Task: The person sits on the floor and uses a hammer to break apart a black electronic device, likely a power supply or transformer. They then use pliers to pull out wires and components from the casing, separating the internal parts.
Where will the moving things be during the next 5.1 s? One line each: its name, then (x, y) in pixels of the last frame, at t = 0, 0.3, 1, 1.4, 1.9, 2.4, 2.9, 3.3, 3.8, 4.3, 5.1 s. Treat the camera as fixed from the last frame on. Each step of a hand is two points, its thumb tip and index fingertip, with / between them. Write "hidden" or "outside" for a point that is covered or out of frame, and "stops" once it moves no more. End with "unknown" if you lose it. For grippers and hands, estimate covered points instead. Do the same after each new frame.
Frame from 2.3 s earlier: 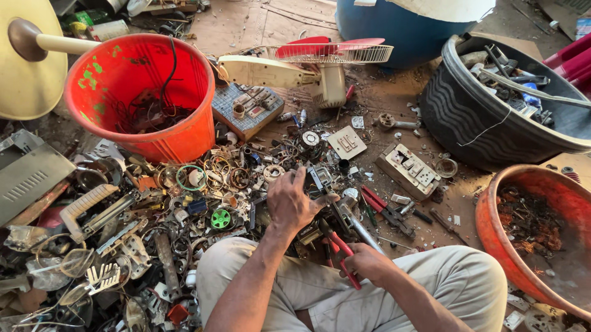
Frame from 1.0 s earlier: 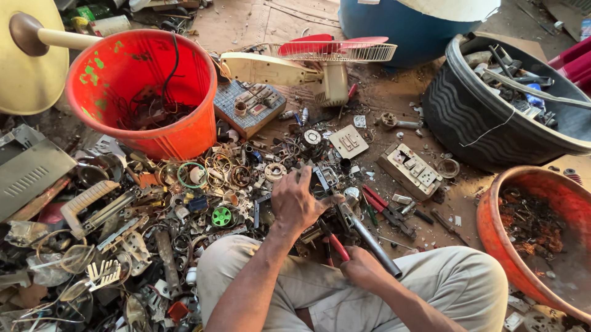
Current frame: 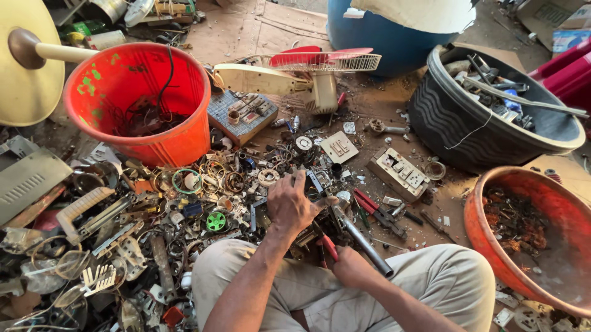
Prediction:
black electronic device casing with transformer: (295, 219) (295, 218) (295, 216) (295, 217) (297, 219) (301, 215) (297, 211) (294, 208) (295, 207) (295, 204) (283, 206)
red-handled pliers: (328, 245) (331, 245) (329, 242) (330, 244) (331, 244) (342, 259) stops
left hand: (338, 203)/(300, 172) (338, 202)/(300, 171) (336, 201)/(299, 168) (337, 202)/(299, 169) (338, 203)/(302, 172) (319, 199)/(289, 165) (291, 180)/(268, 176) (289, 176)/(269, 179) (288, 177)/(269, 180) (287, 177)/(269, 178) (281, 238)/(285, 240)
right hand: (329, 262)/(325, 247) (337, 265)/(329, 258) (331, 265)/(332, 247) (336, 269)/(328, 258) (337, 265)/(340, 251) (347, 277)/(345, 276) (294, 236)/(316, 229) (291, 237)/(308, 236) (296, 237)/(315, 227) (297, 240)/(307, 211) (313, 234)/(315, 220)

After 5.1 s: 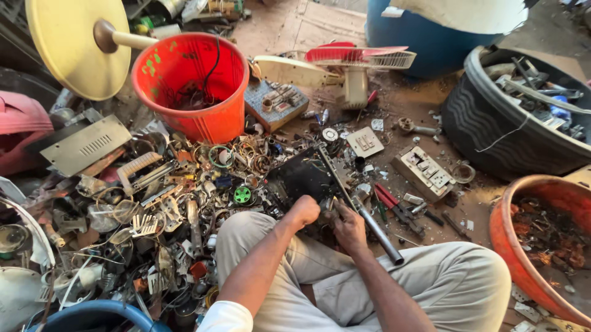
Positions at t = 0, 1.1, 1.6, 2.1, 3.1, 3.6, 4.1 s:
black electronic device casing with transformer: (308, 186) (301, 171) stops
left hand: (304, 218)/(307, 220) (313, 189)/(313, 182) (323, 185)/(325, 170) (329, 191)/(321, 184) (311, 180)/(325, 162) (307, 189)/(322, 167) (311, 188)/(325, 165)
right hand: (332, 213)/(336, 201) (332, 167)/(329, 172) (329, 169)/(329, 170) (328, 170)/(328, 170) (348, 180)/(347, 173) (331, 198)/(336, 187) (324, 193)/(335, 184)

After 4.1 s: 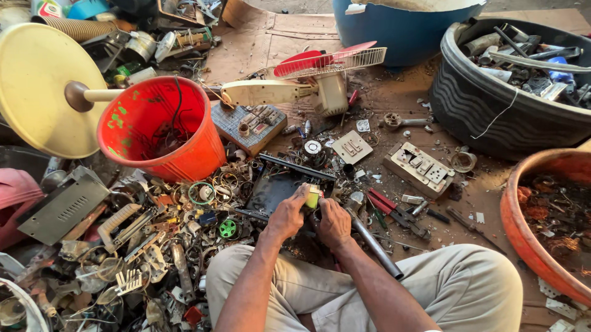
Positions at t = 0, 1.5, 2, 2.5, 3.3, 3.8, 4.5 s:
black electronic device casing with transformer: (284, 191) (283, 190) (282, 191) (282, 194) (283, 196) (279, 203) (304, 205)
left hand: (297, 211)/(306, 184) (298, 210)/(305, 183) (297, 210)/(306, 184) (302, 207)/(301, 188) (312, 200)/(307, 178) (321, 192)/(306, 181) (308, 180)/(293, 186)
right hand: (312, 213)/(320, 202) (316, 220)/(322, 200) (316, 216)/(319, 202) (319, 213)/(320, 205) (317, 213)/(321, 205) (301, 235)/(302, 219) (323, 219)/(322, 202)

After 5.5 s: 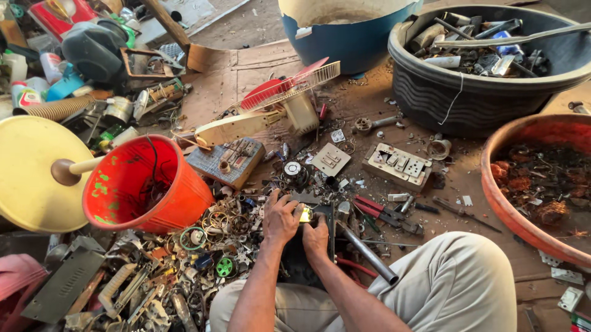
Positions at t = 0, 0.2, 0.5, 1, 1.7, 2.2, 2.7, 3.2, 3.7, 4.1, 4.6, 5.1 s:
left hand: (303, 206)/(296, 202) (302, 206)/(295, 203) (302, 205)/(294, 203) (301, 205)/(294, 202) (303, 205)/(295, 202) (303, 206)/(296, 203) (302, 205)/(296, 203) (302, 205)/(296, 201) (301, 211)/(297, 204) (301, 212)/(299, 207) (301, 234)/(296, 208) (300, 228)/(296, 205)
right hand: (305, 222)/(309, 215) (304, 222)/(311, 214) (309, 220)/(308, 214) (311, 218)/(312, 227) (313, 218)/(314, 226) (312, 226)/(312, 218) (314, 225)/(314, 219) (313, 223)/(312, 222) (315, 213)/(314, 214) (314, 212)/(312, 214) (315, 248)/(316, 233) (357, 250)/(362, 243)

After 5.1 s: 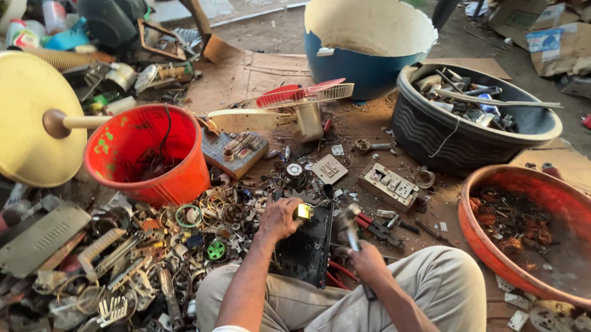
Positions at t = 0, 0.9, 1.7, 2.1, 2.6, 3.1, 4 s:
black electronic device casing with transformer: (303, 242) (300, 244) (299, 233) (303, 230) (303, 226) (303, 230) (300, 225)
metal-handled hammer: (356, 247) (323, 225) (334, 253) (341, 252) stops
small metal wrench: hidden hidden hidden hidden hidden (336, 207) (298, 217)
left hand: (301, 223)/(300, 202) (299, 219)/(297, 199) (292, 213)/(284, 191) (294, 211)/(286, 189) (297, 208)/(289, 187) (296, 213)/(289, 189) (292, 213)/(289, 188)
right hand: (348, 251)/(352, 247) (327, 239)/(333, 218) (326, 259)/(334, 258) (363, 213)/(367, 212) (368, 222)/(368, 224) (339, 209)/(339, 208) (295, 216)/(293, 212)

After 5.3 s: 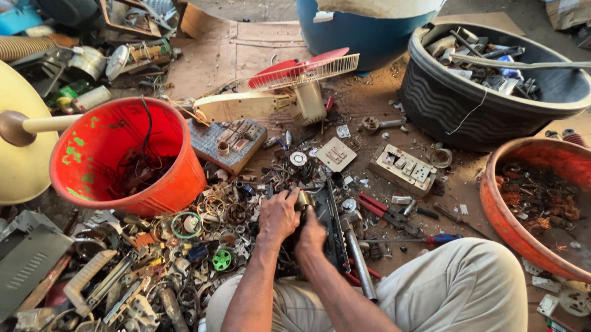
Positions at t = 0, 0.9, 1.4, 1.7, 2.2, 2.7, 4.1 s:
black electronic device casing with transformer: (309, 231) (313, 228) (314, 229) (314, 229) (313, 231) (310, 230) (319, 238)
small metal wrench: hidden hidden (307, 216) (307, 216) (305, 216) hidden (355, 235)
left hand: (297, 212)/(296, 187) (304, 215)/(295, 186) (301, 214)/(294, 187) (301, 215)/(294, 187) (300, 217)/(293, 188) (302, 214)/(293, 186) (320, 246)/(317, 232)
right hand: (313, 205)/(307, 214) (312, 212)/(308, 212) (307, 220)/(305, 215) (307, 222)/(308, 216) (305, 218)/(301, 216) (316, 201)/(308, 201) (375, 251)/(366, 236)

